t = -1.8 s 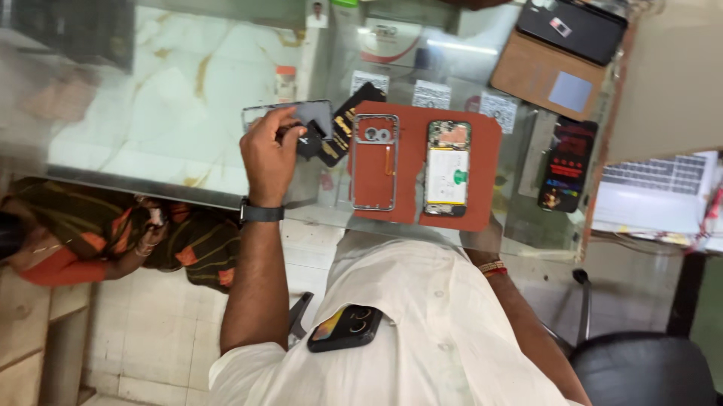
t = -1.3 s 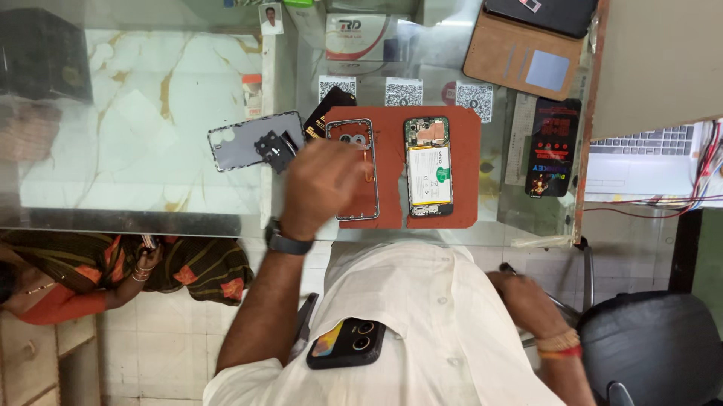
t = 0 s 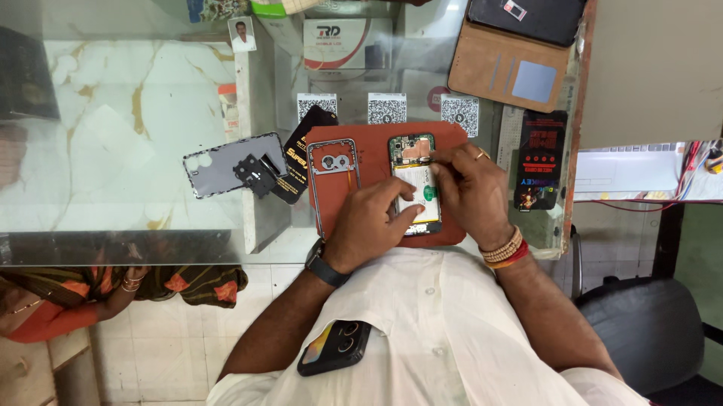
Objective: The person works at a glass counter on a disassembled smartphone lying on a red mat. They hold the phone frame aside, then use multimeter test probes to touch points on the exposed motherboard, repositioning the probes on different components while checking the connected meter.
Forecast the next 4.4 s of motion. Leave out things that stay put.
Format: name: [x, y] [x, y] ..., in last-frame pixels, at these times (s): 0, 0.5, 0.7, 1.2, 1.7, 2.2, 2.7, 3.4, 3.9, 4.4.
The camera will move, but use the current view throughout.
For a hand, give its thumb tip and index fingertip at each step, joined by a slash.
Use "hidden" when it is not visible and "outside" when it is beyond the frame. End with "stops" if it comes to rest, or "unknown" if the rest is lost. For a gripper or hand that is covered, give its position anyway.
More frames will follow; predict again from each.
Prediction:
left hand: [422, 212]/[412, 193] [417, 208]/[411, 189] [418, 210]/[414, 191] [412, 198]/[411, 192] [412, 196]/[409, 191] [426, 203]/[419, 194] [424, 172]/[419, 169] outside outside [453, 179]/[454, 170]
right hand: [433, 166]/[438, 157] [434, 159]/[439, 154] [439, 161]/[441, 155] [439, 162]/[442, 157] [438, 160]/[441, 155] [471, 166]/[475, 159] outside outside outside outside

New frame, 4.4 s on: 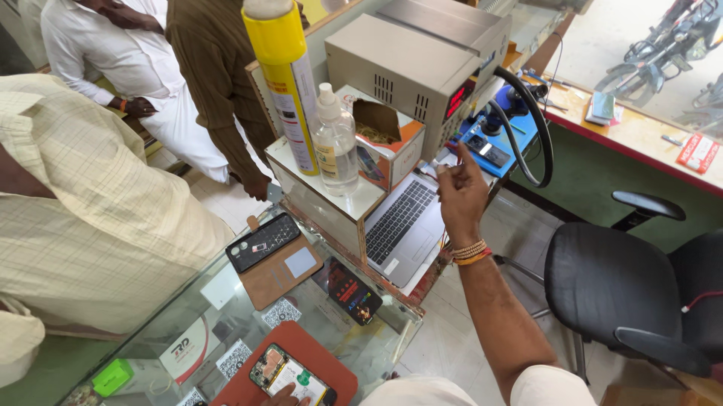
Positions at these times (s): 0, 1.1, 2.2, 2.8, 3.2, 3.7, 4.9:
grey test probe with red lead: hidden hidden outside outside outside outside [232, 396]
grey test probe with black lead: hidden hidden outside outside hidden hidden [366, 400]
left hand: [291, 366]/[284, 361] outside outside outside outside outside [250, 389]/[242, 391]
right hand: [440, 166]/[460, 141] [427, 262]/[429, 254] outside outside outside outside outside

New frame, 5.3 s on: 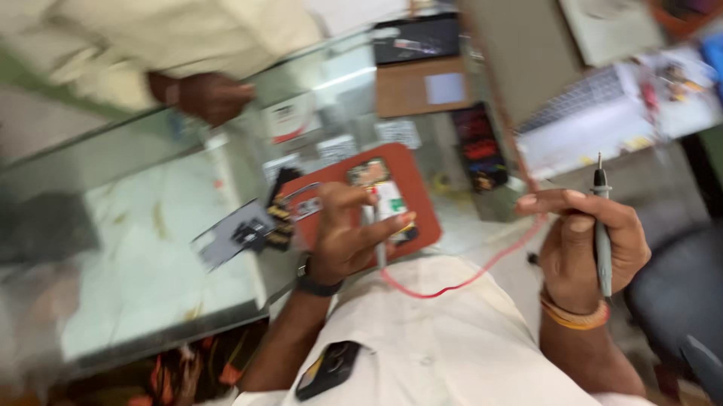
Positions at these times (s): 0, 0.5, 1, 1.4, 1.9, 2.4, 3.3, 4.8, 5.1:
grey test probe with red lead: [375, 231] [335, 209] [353, 187] [334, 201] [289, 272] [275, 254] [294, 242] [298, 267] [355, 257]
grey test probe with black lead: [602, 231] [406, 193] [407, 184] [419, 154] hidden hidden [460, 158] [467, 206] [644, 266]
left hand: [399, 235]/[403, 225] [344, 218]/[351, 196] [367, 183]/[366, 168] [344, 196]/[341, 179] [295, 264]/[283, 249] [276, 245]/[276, 222] [296, 233]/[300, 212] [304, 266]/[301, 228] [367, 277]/[364, 223]
right hand: [560, 217]/[557, 197] [394, 194]/[387, 187] [391, 188]/[388, 181] [407, 151]/[397, 139] [402, 149]/[393, 140] [401, 148]/[395, 140] [455, 146]/[449, 144] [452, 219]/[446, 205] [641, 273]/[600, 220]

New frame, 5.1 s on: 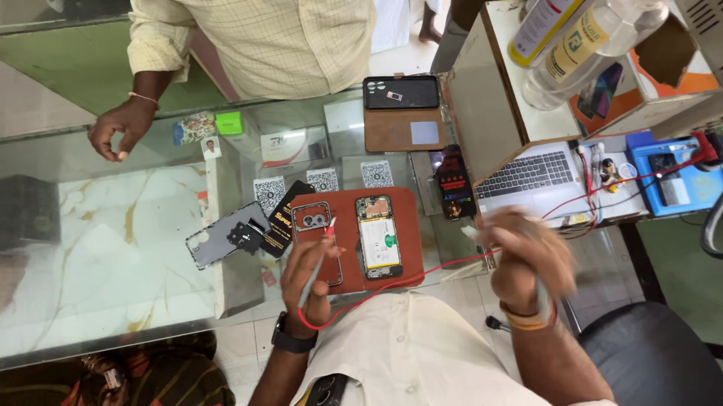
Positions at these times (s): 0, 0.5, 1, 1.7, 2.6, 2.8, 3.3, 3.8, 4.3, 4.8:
grey test probe with red lead: [315, 268] [351, 262] [363, 251] [405, 253] [369, 234] [367, 230] [368, 220] [372, 225] stops
grey test probe with black lead: [540, 288] [476, 258] [457, 267] [481, 272] [477, 230] [473, 201] [454, 199] [430, 218] [435, 221] [428, 218]
left hand: [322, 286]/[328, 241] [365, 251]/[364, 237] [380, 240]/[375, 220] [422, 230]/[422, 219] [381, 228]/[381, 210] [382, 224]/[380, 207] [381, 219]/[376, 203] [385, 221]/[382, 208] stops
right hand: [537, 293]/[512, 250] [437, 257]/[440, 238] [439, 264]/[438, 257] [466, 271]/[471, 273] [448, 215]/[451, 213] [443, 193]/[447, 187] [427, 194]/[436, 190] [415, 206]/[403, 195] [412, 215]/[413, 209] [407, 213]/[409, 207]

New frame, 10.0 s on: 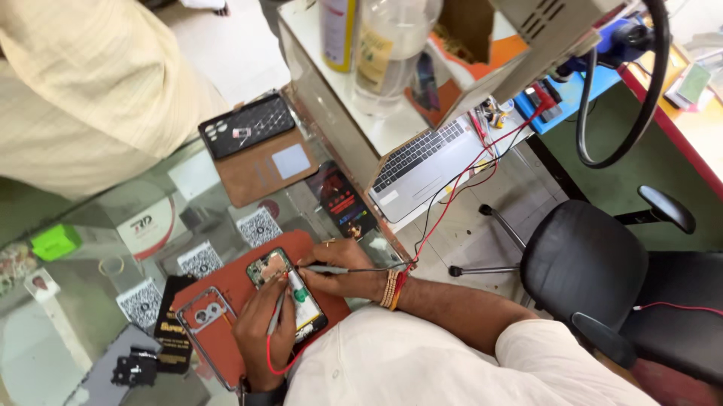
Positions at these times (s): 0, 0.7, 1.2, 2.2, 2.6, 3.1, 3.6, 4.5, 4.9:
grey test probe with red lead: [277, 312] [279, 307] [286, 303] [291, 306] stops
grey test probe with black lead: [324, 270] [325, 267] [335, 260] [334, 260] [335, 261] [333, 260] [335, 261] [336, 267] [335, 268]

